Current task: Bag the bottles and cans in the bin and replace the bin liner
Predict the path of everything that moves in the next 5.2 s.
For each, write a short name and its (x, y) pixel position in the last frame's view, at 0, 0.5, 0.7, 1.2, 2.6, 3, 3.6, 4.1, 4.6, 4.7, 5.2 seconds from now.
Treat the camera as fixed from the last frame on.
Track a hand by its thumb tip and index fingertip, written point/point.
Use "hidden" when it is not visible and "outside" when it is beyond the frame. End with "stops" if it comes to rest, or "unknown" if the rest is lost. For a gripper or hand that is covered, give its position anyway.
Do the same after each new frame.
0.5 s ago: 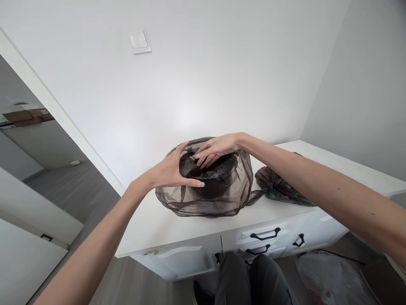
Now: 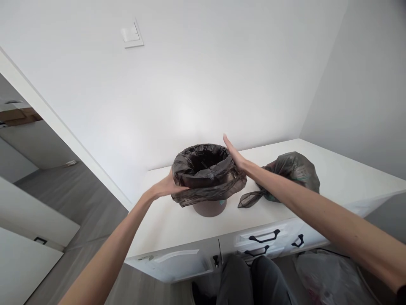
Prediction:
empty black bin liner: (206, 174) (203, 185) (202, 187) (202, 191) (252, 143) (256, 140) stops
brown plastic waste bin: (206, 180) (206, 180) (206, 180) (204, 187) (252, 147) (255, 143) stops
right hand: (210, 144)/(205, 150) (228, 201)/(229, 168) (243, 204)/(240, 179) (212, 189)/(212, 178) (254, 136)/(260, 132) unknown

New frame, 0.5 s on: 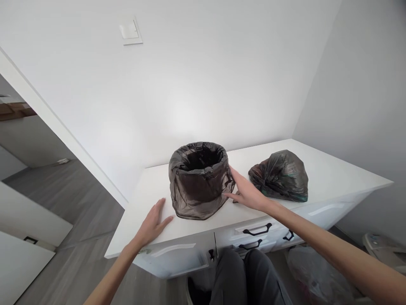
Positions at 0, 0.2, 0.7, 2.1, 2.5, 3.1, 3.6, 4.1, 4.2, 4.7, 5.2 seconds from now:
empty black bin liner: (200, 179) (199, 180) (199, 185) (246, 142) (250, 139) stops
brown plastic waste bin: (200, 178) (200, 178) (201, 181) (246, 145) (250, 142) stops
right hand: (223, 195)/(225, 164) (237, 196)/(235, 173) (208, 182)/(208, 172) (248, 134)/(254, 131) unknown

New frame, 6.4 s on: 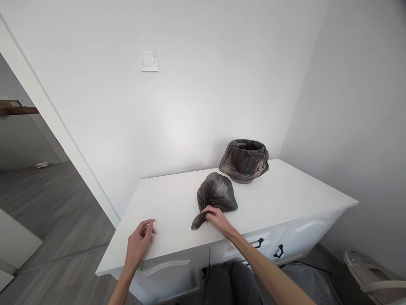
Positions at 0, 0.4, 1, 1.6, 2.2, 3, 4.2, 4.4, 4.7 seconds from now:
used black trash bag: (216, 194) (211, 187) (213, 189) (218, 186) (211, 185) (211, 198) (210, 204) (211, 203) (212, 198)
left hand: (154, 223)/(156, 223) (187, 222)/(189, 224) (204, 208)/(207, 199) (208, 192)/(208, 191) (195, 179)/(190, 178) (200, 216)/(203, 211) (217, 212)/(220, 202) (221, 206)/(220, 193) (223, 201)/(221, 185)
right hand: (206, 216)/(204, 218) (226, 199)/(223, 200) (225, 202)/(224, 202) (223, 203)/(225, 205) (230, 199)/(233, 198) (226, 220)/(222, 229) (230, 204)/(233, 210) stops

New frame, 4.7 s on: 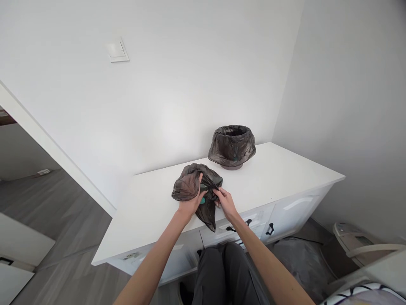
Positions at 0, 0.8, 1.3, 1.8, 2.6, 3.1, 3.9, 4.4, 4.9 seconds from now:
used black trash bag: (197, 188) (194, 192) (192, 194) (191, 195) (193, 201) stops
clear water bottle with teal cap: hidden (201, 199) (207, 203) (206, 203) (129, 264) (128, 196) (133, 188) stops
clear water bottle with teal cap: hidden hidden hidden hidden hidden hidden hidden (200, 198) (185, 201)
left hand: (205, 191)/(202, 175) (201, 200)/(194, 184) (202, 214)/(201, 197) (211, 214)/(209, 193) (104, 280)/(130, 255) (145, 206)/(135, 201) (175, 220)/(175, 212) (201, 205)/(202, 194) (197, 199)/(200, 192)

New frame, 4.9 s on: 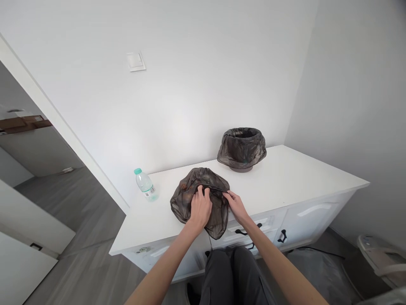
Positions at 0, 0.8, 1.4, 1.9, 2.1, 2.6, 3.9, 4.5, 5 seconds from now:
clear water bottle with teal cap: (195, 198) (159, 202) (131, 196) (136, 193) stops
orange soda can: hidden hidden hidden hidden hidden hidden (157, 220) (134, 220) (136, 217)
left hand: (206, 198)/(209, 191) (147, 196)/(132, 188) (126, 185)/(114, 182) (135, 188)/(122, 183) (166, 206)/(167, 200) (201, 205)/(204, 199) (159, 221)/(149, 220) (142, 214)/(129, 222) unknown

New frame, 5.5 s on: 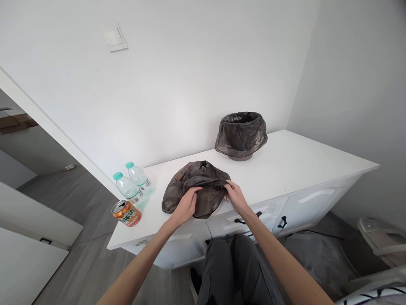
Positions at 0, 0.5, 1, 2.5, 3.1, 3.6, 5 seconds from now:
used black trash bag: (196, 188) (197, 183) (197, 186) (203, 203) (203, 203) (202, 209) (213, 201)
orange soda can: hidden hidden hidden (152, 198) (150, 193) (144, 195) (144, 195)
left hand: (196, 196)/(203, 190) (182, 183)/(181, 183) (187, 185)/(182, 181) (157, 198)/(141, 201) (157, 192)/(141, 195) (174, 194)/(170, 184) (209, 235)/(216, 212)
right hand: (222, 183)/(223, 189) (223, 182)/(225, 188) (222, 182)/(224, 187) (234, 180)/(231, 182) (233, 180)/(230, 183) (230, 191)/(229, 192) (235, 190)/(233, 180)

